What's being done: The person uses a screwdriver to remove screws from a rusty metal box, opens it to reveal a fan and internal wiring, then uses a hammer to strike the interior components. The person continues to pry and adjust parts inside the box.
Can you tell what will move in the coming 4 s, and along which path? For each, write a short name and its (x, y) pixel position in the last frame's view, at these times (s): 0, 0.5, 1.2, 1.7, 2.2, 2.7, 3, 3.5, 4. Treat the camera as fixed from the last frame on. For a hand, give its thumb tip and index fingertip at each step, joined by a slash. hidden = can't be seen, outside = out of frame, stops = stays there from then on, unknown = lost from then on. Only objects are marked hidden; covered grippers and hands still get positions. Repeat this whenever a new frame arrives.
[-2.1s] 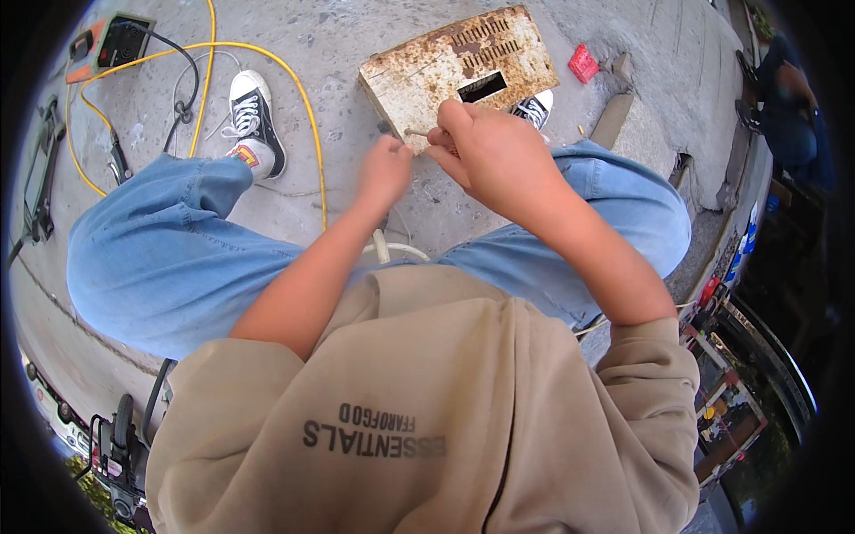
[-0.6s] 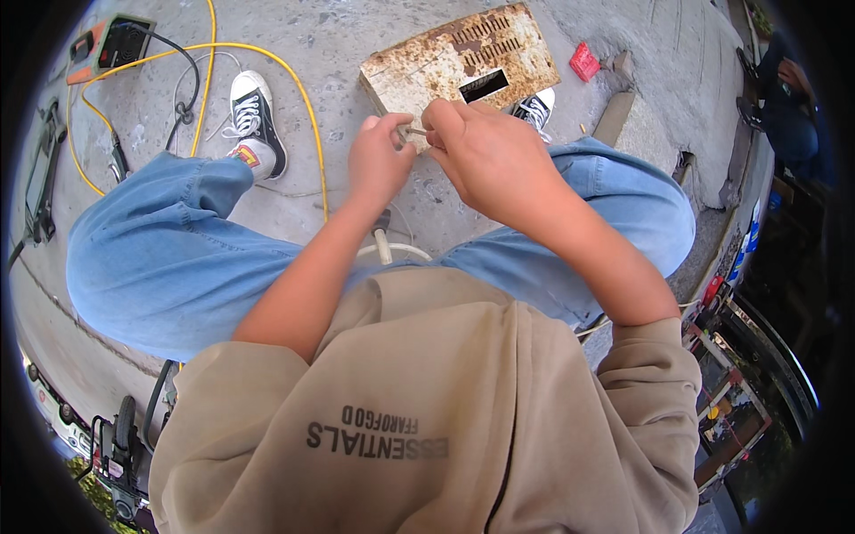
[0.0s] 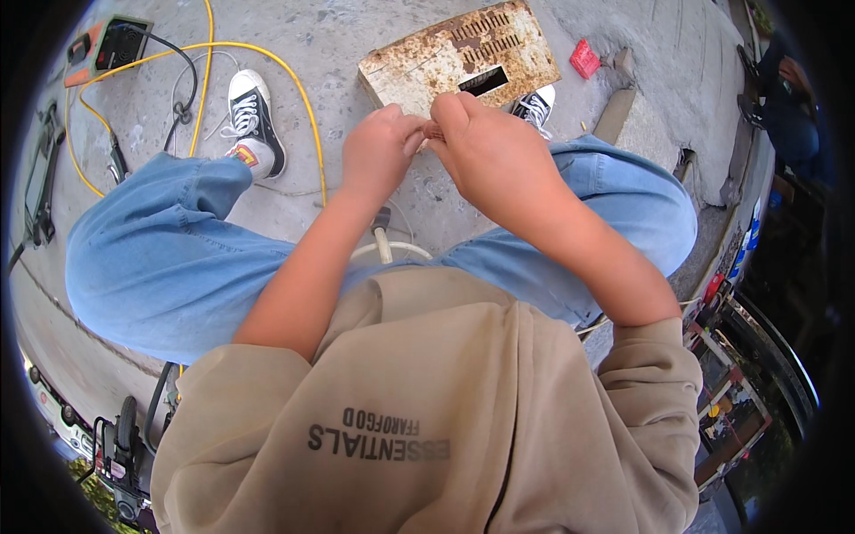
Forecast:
left hand: (420, 137)/(424, 130) (410, 135)/(412, 129) (393, 119)/(387, 130) (391, 120)/(389, 126) (395, 122)/(387, 129) (407, 141)/(405, 122) (408, 141)/(406, 121) (405, 139)/(408, 126) (409, 134)/(400, 121)

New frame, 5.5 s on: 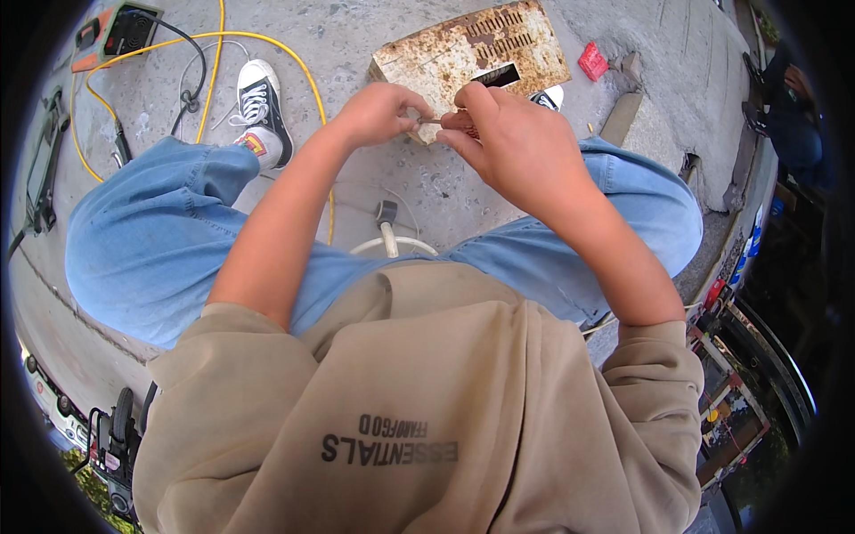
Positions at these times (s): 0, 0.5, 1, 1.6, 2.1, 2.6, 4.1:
rusty white metal box with vents: (468, 63) (468, 63) (468, 63) (468, 63) (475, 66) (470, 66) outside
screwdriver with red-brown handle: (457, 121) (435, 120) (446, 124) (491, 94) (575, 100) hidden (577, 74)
left hand: (411, 128)/(426, 116) (411, 128)/(425, 117) (418, 126)/(417, 118) (416, 105)/(405, 109) (416, 127)/(402, 153) (416, 121)/(403, 148) (390, 82)/(382, 117)
right hand: (466, 135)/(470, 120) (458, 155)/(450, 123) (464, 139)/(466, 121) (504, 109)/(515, 85) (568, 60)/(565, 60) (542, 67)/(561, 78) (544, 32)/(558, 47)

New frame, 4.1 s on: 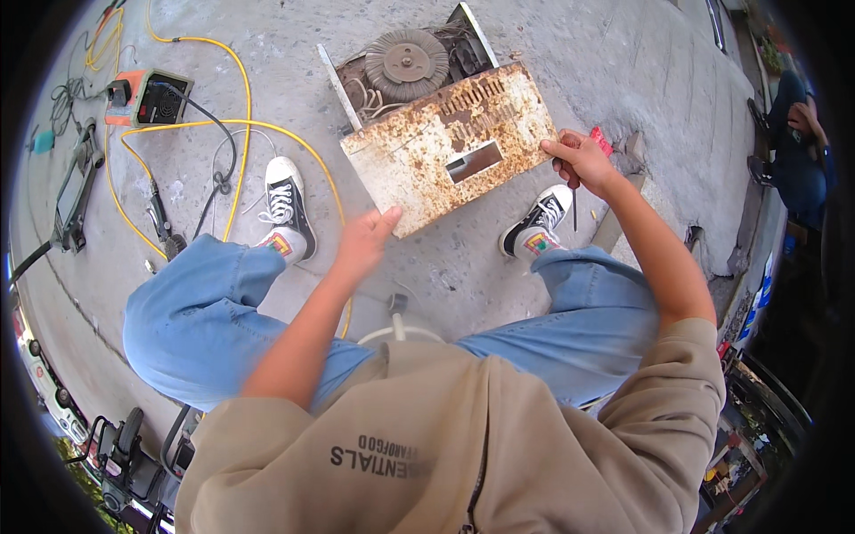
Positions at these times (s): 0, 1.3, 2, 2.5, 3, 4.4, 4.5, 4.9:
rusty white metal box with vents: (444, 131) (429, 111) (424, 77) (419, 68) (412, 59) (337, 96) stops
screwdriver with red-brown handle: (572, 184) (540, 168) (523, 84) (520, 65) (515, 40) (442, 191) (438, 198) (443, 186)
left hand: (398, 207)/(391, 237) (329, 161)/(342, 166) (323, 77)/(325, 83) (321, 51)/(325, 62) (304, 16)/(309, 22) (251, 110)/(261, 91) (255, 106)/(264, 85) (255, 107)/(263, 83)
right hand: (542, 143)/(556, 155) (505, 120)/(511, 126) (496, 47)/(502, 43) (496, 30)/(500, 28) (491, 8)/(495, 12) (389, 158)/(403, 149) (392, 158)/(408, 143) (394, 145)/(413, 127)

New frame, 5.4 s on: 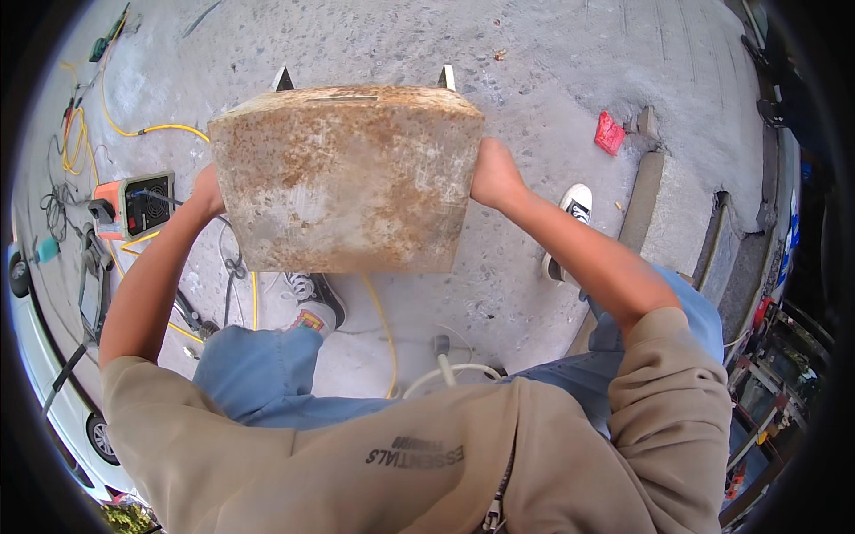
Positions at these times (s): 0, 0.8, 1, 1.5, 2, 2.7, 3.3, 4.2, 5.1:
rusty white metal box with vents: (347, 176) (418, 180) stops
screwdriver with red-brown handle: (514, 217) (599, 194) (606, 225) (534, 325) (469, 307) (454, 299) (437, 293) (445, 278) (448, 288)
left hand: (255, 182)/(253, 166) (262, 165)/(266, 202) (273, 236)/(283, 246) (409, 278)/(421, 278) (417, 236)/(432, 240) (427, 228)/(446, 236) (427, 228)/(441, 233) (435, 242)/(456, 248) (435, 237)/(446, 246)
right hand: (459, 171)/(463, 166) (544, 146)/(547, 159) (554, 182)/(562, 194) (526, 325)/(528, 317) (470, 318)/(476, 307) (462, 304)/(464, 297) (433, 299)/(455, 286) (473, 308)/(460, 290) (450, 307)/(465, 286)

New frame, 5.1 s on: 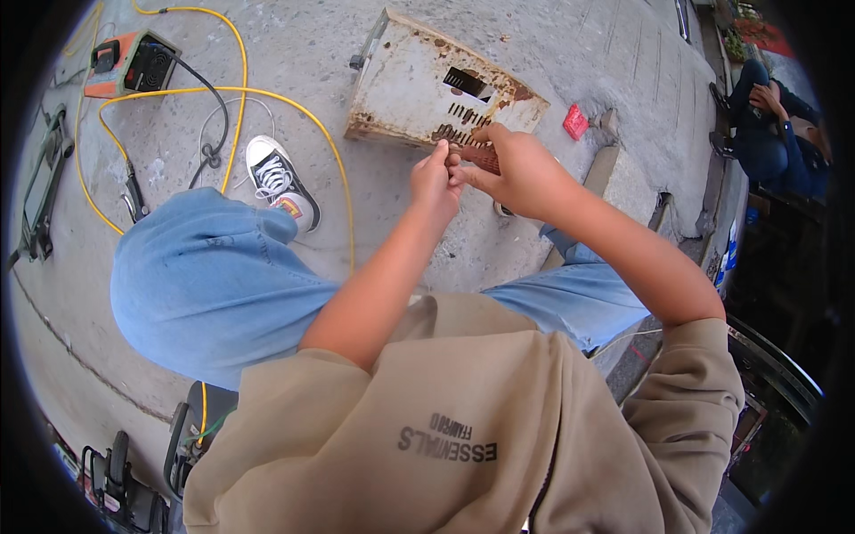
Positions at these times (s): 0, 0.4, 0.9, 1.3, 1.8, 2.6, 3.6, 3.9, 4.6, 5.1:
left hand: (442, 141)/(450, 150) (451, 140)/(461, 153) (452, 140)/(465, 149) (449, 137)/(459, 144) (419, 158)/(425, 159) (427, 157)/(421, 145) (429, 151)/(425, 139) (432, 152)/(433, 138) (434, 151)/(433, 138) (429, 148)/(426, 146)
right hand: (470, 171)/(483, 158) (484, 172)/(482, 154) (482, 170)/(485, 149) (488, 165)/(495, 144) (483, 156)/(482, 142) (483, 167)/(476, 158) (484, 163)/(486, 140) (488, 163)/(487, 147) (481, 166)/(483, 159) (486, 166)/(483, 153)

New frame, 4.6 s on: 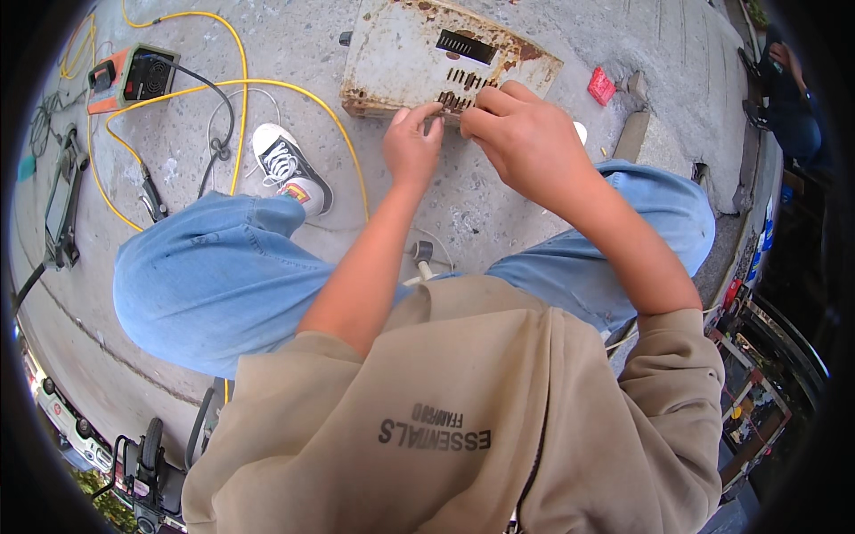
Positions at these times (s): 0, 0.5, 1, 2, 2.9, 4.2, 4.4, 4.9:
screwdriver with red-brown handle: (465, 119) (466, 120) (464, 118) (475, 121) (472, 120) (476, 126) (476, 128) (496, 128)
left hand: (440, 123)/(438, 109) (436, 120)/(433, 119) (428, 114)/(440, 119) (431, 108)/(439, 115) (437, 105)/(440, 117) (439, 106)/(437, 116) (437, 107)/(435, 116) (430, 116)/(432, 130)
right hand: (481, 135)/(481, 127) (486, 134)/(480, 120) (480, 133)/(480, 117) (481, 128)/(488, 116) (483, 138)/(483, 119) (486, 138)/(487, 116) (486, 138)/(490, 117) (503, 129)/(507, 110)

